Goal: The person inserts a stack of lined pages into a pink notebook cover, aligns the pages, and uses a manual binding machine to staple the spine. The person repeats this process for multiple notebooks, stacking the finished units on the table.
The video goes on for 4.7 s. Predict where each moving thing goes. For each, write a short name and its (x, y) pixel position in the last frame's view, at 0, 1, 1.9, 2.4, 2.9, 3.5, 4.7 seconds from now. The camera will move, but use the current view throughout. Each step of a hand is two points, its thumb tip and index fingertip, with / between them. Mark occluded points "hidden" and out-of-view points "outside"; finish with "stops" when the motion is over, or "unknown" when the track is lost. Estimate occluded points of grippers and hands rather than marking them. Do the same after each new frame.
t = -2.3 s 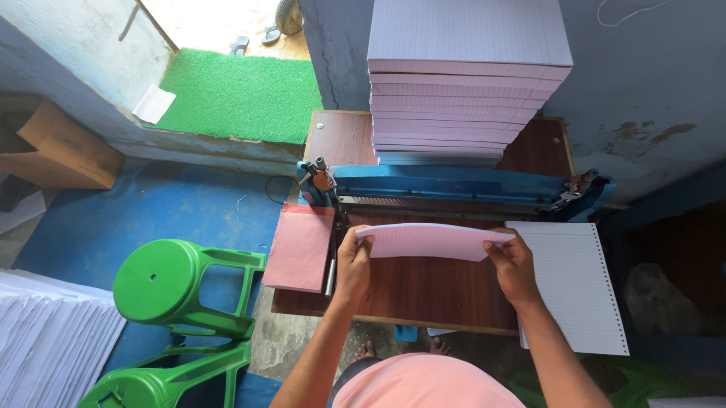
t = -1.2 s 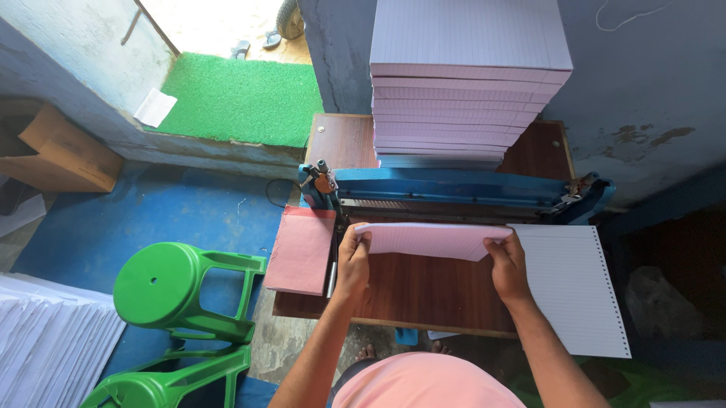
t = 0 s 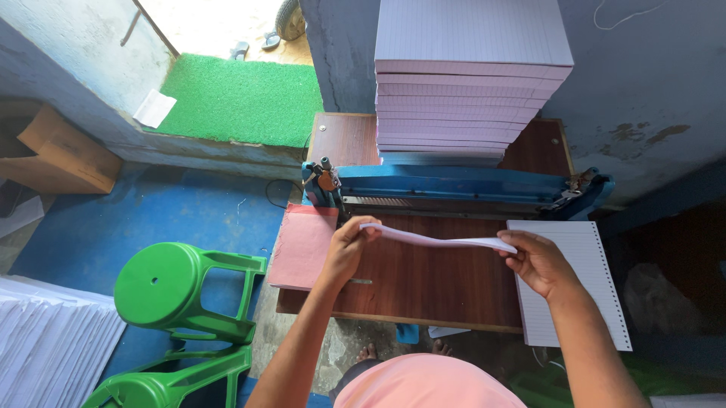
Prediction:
bundle of lined pages: (437, 240) (420, 243) (399, 236) (401, 236) (403, 237) (402, 237) (399, 233)
left hand: (370, 233)/(377, 225) (358, 271)/(372, 253) (381, 267)/(386, 268) (380, 260)/(379, 264) (383, 261)/(381, 263) (378, 268)/(382, 266) (376, 263)/(379, 263)
right hand: (506, 236)/(503, 235) (474, 265)/(475, 256) (451, 252)/(451, 243) (447, 241)/(453, 234) (447, 236)/(453, 235) (436, 232)/(452, 231) (425, 230)/(444, 229)

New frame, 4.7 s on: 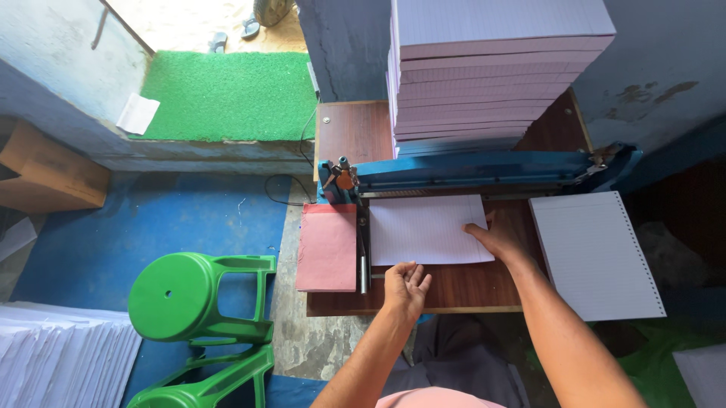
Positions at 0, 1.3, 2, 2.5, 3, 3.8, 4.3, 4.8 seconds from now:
bundle of lined pages: (430, 230) (445, 243) (454, 238) (521, 214) (560, 251) (631, 257) stops
left hand: (410, 264)/(409, 262) (417, 281)/(420, 284) (455, 271)/(463, 257) (495, 232)/(498, 219) (519, 248)/(520, 247) (598, 251)/(585, 255) stops
right hand: (460, 226)/(478, 221) (500, 246)/(498, 243) (509, 240)/(504, 238) (522, 241)/(514, 218) (599, 259)/(591, 249) (659, 261)/(668, 244) (661, 259)/(664, 244) (667, 240)/(662, 242)

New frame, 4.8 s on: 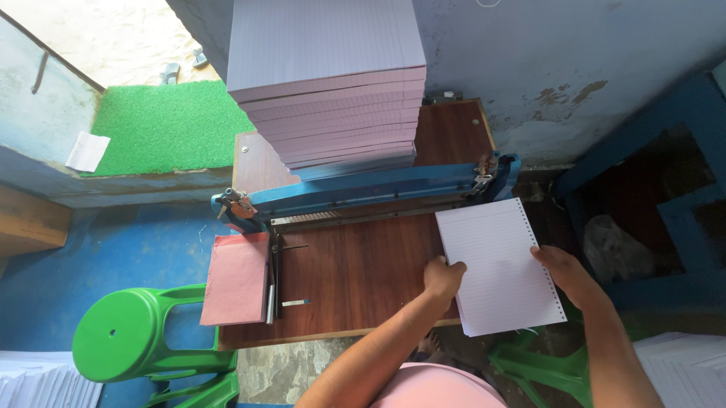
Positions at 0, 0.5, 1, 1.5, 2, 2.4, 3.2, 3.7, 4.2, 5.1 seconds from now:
bundle of lined pages: (500, 265) (500, 265) (486, 275) stops
bundle of lined pages with printed back cover: (326, 34) (326, 34) (326, 34) (326, 34) (318, 24) (322, 28) (324, 28) (324, 25) (316, 23) (344, 245)
left hand: (465, 267)/(458, 268) (471, 267)/(453, 262) (370, 212)/(374, 201) (206, 134)/(206, 108) (203, 109)/(202, 81) (209, 102)/(199, 70) (221, 89)/(197, 41) (201, 31)/(214, 41) (193, 59)/(198, 56) (243, 273)/(255, 264)
right hand: (531, 250)/(538, 249) (530, 243)/(536, 250) (478, 146)/(490, 131) (355, 84)/(368, 63) (355, 93)/(367, 63) (356, 101)/(369, 66) (368, 104)/(368, 65) (362, 102)/(363, 63) (368, 77)/(381, 48) (385, 254)/(386, 240)

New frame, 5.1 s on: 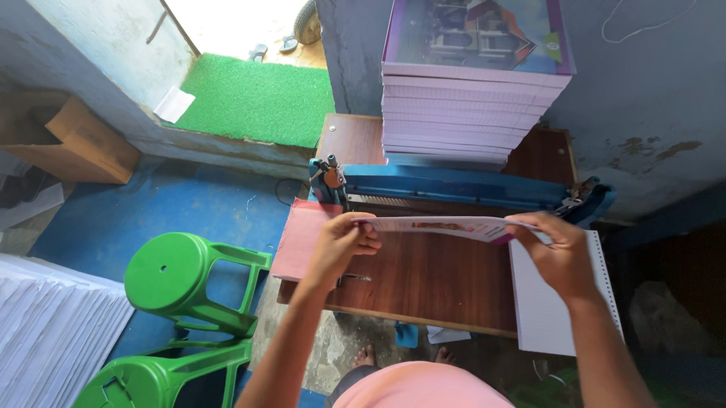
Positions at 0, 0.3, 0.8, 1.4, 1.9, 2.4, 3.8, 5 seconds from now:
bundle of lined pages with printed back cover: (440, 227) (430, 236) (428, 233) (432, 228) (429, 224) (429, 222) (426, 252) (407, 238)
left hand: (365, 222)/(374, 218) (364, 228)/(373, 227) (367, 230)/(371, 212) (370, 222)/(376, 213) (369, 218)/(375, 216) (370, 215)/(375, 213) (363, 276)/(380, 257) (398, 275)/(399, 277)
right hand: (510, 231)/(512, 219) (486, 239)/(487, 229) (480, 234)/(484, 217) (482, 230)/(483, 217) (483, 223)/(481, 216) (499, 221)/(497, 216) (488, 282)/(490, 267) (462, 262)/(464, 252)

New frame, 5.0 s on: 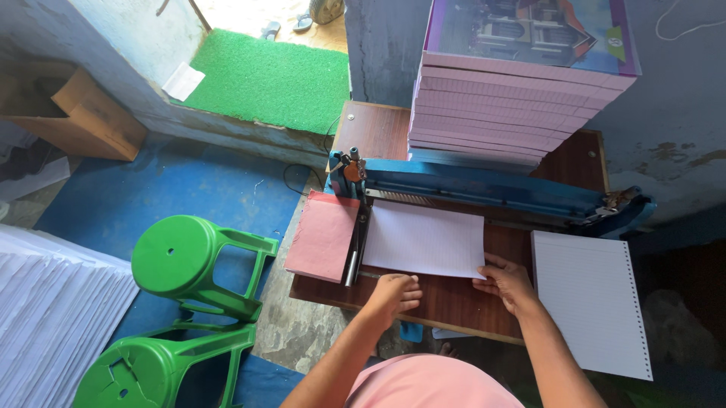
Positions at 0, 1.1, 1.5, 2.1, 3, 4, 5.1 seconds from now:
bundle of lined pages with printed back cover: (424, 239) (430, 242) (434, 243) (427, 242) (425, 242) (425, 258) (511, 246)
left hand: (413, 278)/(412, 279) (406, 263)/(403, 268) (407, 266)/(408, 267) (403, 269)/(402, 269) (395, 269)/(397, 270) (394, 291)/(398, 296) (468, 239)/(476, 229)
right hand: (480, 267)/(481, 256) (476, 261)/(486, 253) (477, 261)/(489, 253) (472, 265)/(480, 254) (469, 265)/(480, 251) (475, 287)/(475, 281) (534, 260)/(527, 240)

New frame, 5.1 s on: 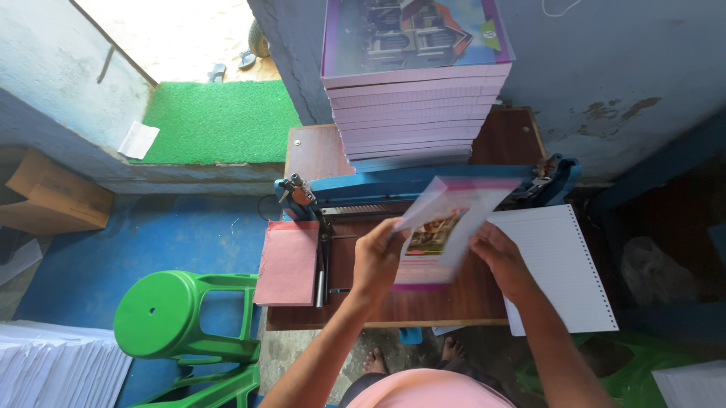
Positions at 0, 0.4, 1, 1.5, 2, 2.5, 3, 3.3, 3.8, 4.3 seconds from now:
bundle of lined pages with printed back cover: (445, 231) (485, 255) (557, 271) (555, 267) (558, 267) (555, 266) (558, 265) (552, 267) stops
left hand: (404, 234)/(410, 222) (446, 253)/(449, 250) (520, 264)/(514, 263) (514, 265)/(500, 253) (515, 264)/(502, 251) (509, 264)/(500, 251) (534, 265)/(523, 259) (514, 249)/(491, 241) (419, 159)/(410, 145) (359, 117)/(351, 103)
right hand: (475, 239)/(468, 221) (529, 257)/(525, 253) (594, 268)/(594, 261) (589, 266)/(597, 254) (590, 264)/(598, 252) (588, 263)/(598, 253) (594, 248)/(589, 253) (609, 224)/(614, 218) (512, 85)/(522, 65) (454, 67)/(453, 50)

